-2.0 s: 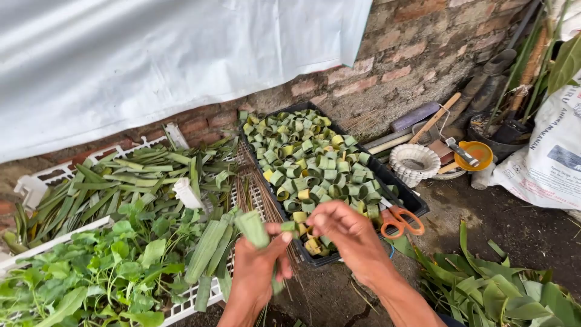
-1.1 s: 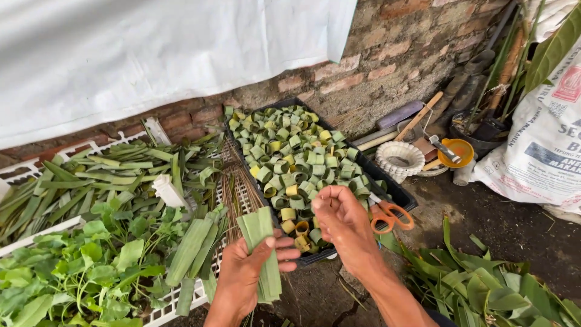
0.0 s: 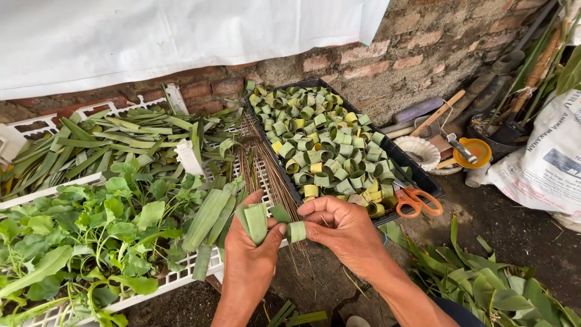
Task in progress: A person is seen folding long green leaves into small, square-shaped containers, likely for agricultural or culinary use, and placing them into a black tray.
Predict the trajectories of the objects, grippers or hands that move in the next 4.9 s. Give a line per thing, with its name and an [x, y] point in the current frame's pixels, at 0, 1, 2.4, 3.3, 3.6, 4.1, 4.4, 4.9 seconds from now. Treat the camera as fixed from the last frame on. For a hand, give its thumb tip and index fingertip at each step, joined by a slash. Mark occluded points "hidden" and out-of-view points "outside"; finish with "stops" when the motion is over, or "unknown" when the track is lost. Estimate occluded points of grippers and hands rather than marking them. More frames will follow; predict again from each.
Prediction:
small bunch of green leaf strips: [254, 224] [251, 227] [243, 227] [267, 239] [271, 242] [245, 236] [255, 248] [255, 246]
green leaf strip for a ring: [294, 231] [290, 230] [282, 215] [285, 217] [289, 220] [282, 222] [289, 232] [289, 228]
left hand: [284, 227]/[269, 198] [292, 230]/[289, 235] [280, 223]/[276, 211] [283, 228]/[280, 218] [286, 233]/[284, 220] [282, 229]/[279, 221] [289, 234]/[289, 234] [291, 238]/[296, 231]
right hand: [299, 228]/[297, 214] [299, 230]/[294, 217] [300, 232]/[291, 212] [295, 238]/[289, 218] [296, 237]/[290, 223] [304, 233]/[288, 222] [309, 235]/[291, 226] [303, 239]/[292, 229]

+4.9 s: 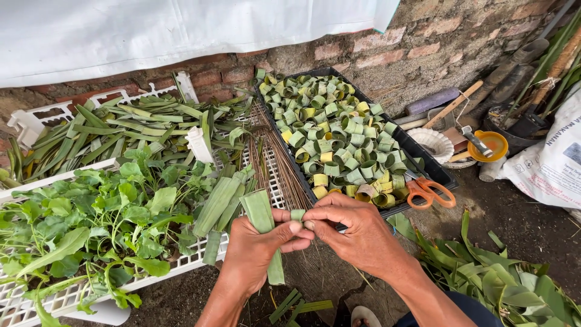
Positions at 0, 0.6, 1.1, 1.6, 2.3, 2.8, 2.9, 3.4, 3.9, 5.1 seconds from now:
small bunch of green leaf strips: [264, 233] [279, 190] [290, 124] [278, 193] [274, 215] [249, 203] [259, 208] [265, 212] [261, 211] [278, 224]
green leaf strip for a ring: [298, 215] [306, 176] hidden hidden hidden hidden hidden hidden hidden hidden
green leaf strip for a ring: hidden hidden hidden [294, 205] [306, 224] [293, 212] [295, 213] [301, 214] [296, 214] [296, 198]
thin palm rib stick: [343, 256] [367, 229] [394, 227] [373, 235] [342, 246] [333, 249] [333, 249] [338, 249] [336, 245] hidden
left hand: [300, 226]/[304, 219] [310, 185]/[309, 185] [313, 114]/[317, 128] [300, 197]/[303, 194] [307, 222]/[307, 226] [277, 204]/[268, 180] [283, 211]/[281, 188] [289, 207]/[304, 198] [299, 216]/[297, 217] [282, 226]/[291, 205]
right hand: [311, 226]/[301, 217] [344, 196]/[337, 188] [383, 170]/[371, 164] [339, 183]/[345, 156] [323, 187]/[317, 175] [302, 213]/[297, 213] [299, 214]/[298, 215] [302, 216]/[303, 213] [304, 215]/[304, 207] [297, 216]/[295, 208]

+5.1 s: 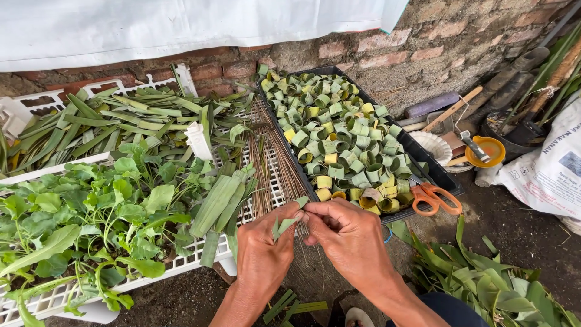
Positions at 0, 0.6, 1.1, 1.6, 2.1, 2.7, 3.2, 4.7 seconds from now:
small bunch of green leaf strips: [281, 228] [254, 215] [259, 215] [269, 225] [274, 221] [281, 214] [287, 125] [285, 224]
green leaf strip for a ring: [301, 202] [295, 203] [301, 211] [307, 223] [312, 211] [309, 196] hidden hidden
thin palm rib stick: hidden hidden [346, 256] [349, 257] [351, 255] [354, 214] [403, 237] [364, 250]
left hand: [285, 230]/[296, 208] [293, 215]/[295, 200] [297, 220]/[301, 212] [306, 226]/[306, 229] [316, 227]/[322, 213] [310, 204]/[304, 200] [305, 105]/[310, 106] [287, 199]/[318, 225]
right hand: [303, 221]/[301, 212] [309, 223]/[301, 211] [320, 226]/[310, 210] [327, 232]/[313, 219] [326, 223]/[316, 208] [346, 198]/[342, 193] [389, 175]/[383, 173] [346, 216]/[342, 195]

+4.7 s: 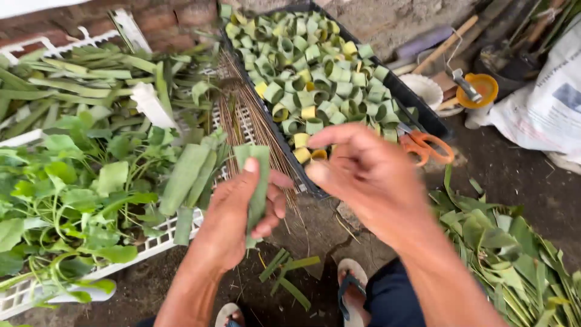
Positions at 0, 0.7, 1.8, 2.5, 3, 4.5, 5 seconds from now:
small bunch of green leaf strips: [252, 191] [234, 199] [227, 177] [224, 181] [226, 186] [252, 199] [210, 187]
green leaf strip for a ring: hidden [279, 197] [276, 186] [279, 187] [273, 187] [273, 167] [256, 167]
thin palm rib stick: [336, 215] [327, 223] [320, 224] [325, 226] [322, 224] hidden hidden
left hand: [251, 163]/[291, 188] [243, 177]/[265, 195] [265, 181]/[247, 141] [272, 183]/[274, 178] [277, 194]/[277, 194] [256, 201]/[269, 173] [251, 182]/[256, 173]
right hand: [312, 178]/[309, 153] [304, 153]/[306, 166] [286, 188]/[278, 178] [283, 182]/[283, 176] [277, 186]/[280, 184] [272, 185]/[273, 174] [271, 188]/[267, 176]

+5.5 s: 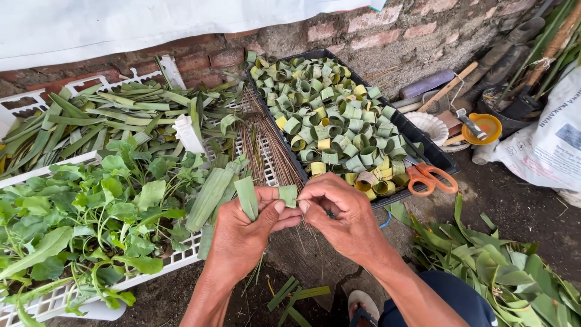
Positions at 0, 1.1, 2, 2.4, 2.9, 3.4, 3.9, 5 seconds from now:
small bunch of green leaf strips: [247, 200] [253, 202] [249, 199] [234, 180] [273, 85] [297, 58] [285, 85] [302, 214]
green leaf strip for a ring: [288, 195] [291, 204] [288, 197] [278, 176] hidden hidden hidden hidden
thin palm rib stick: hidden [341, 240] hidden hidden [373, 195] [393, 220] [418, 228] [336, 236]
left hand: [283, 206]/[284, 197] [285, 209]/[291, 206] [286, 207]/[290, 199] [273, 181]/[269, 182] [300, 99]/[299, 105] [313, 75]/[314, 81] [299, 78]/[298, 74] [313, 204]/[321, 208]
right hand: [303, 206]/[297, 202] [303, 212]/[295, 202] [332, 243]/[336, 225] [331, 264]/[344, 268] [364, 193]/[358, 170] [393, 198]/[385, 183] [419, 201]/[405, 184] [311, 182]/[306, 176]

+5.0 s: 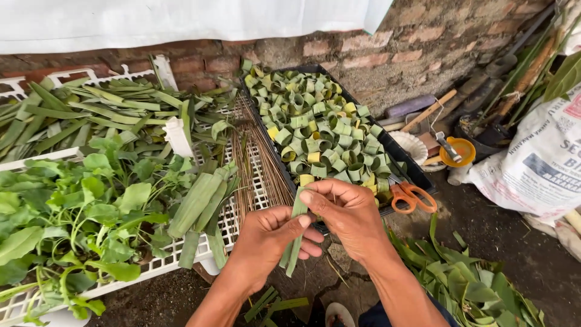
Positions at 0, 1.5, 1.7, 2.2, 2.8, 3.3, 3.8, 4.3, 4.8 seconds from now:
small bunch of green leaf strips: [296, 229] [293, 235] [278, 230] hidden hidden hidden hidden hidden hidden
left hand: [308, 220]/[316, 224] [293, 231]/[299, 227] [279, 236]/[284, 241] [196, 223]/[196, 223] [195, 212]/[182, 213] [199, 212]/[184, 218] [199, 211]/[184, 212] [192, 206]/[181, 211] [205, 200]/[199, 195]
right hand: [307, 197]/[302, 191] [306, 213]/[301, 195] [309, 208]/[310, 191] [326, 212]/[329, 192] [320, 215]/[321, 199] [317, 220]/[316, 201] [312, 223]/[308, 203] [311, 224]/[308, 205] [292, 226]/[288, 208]

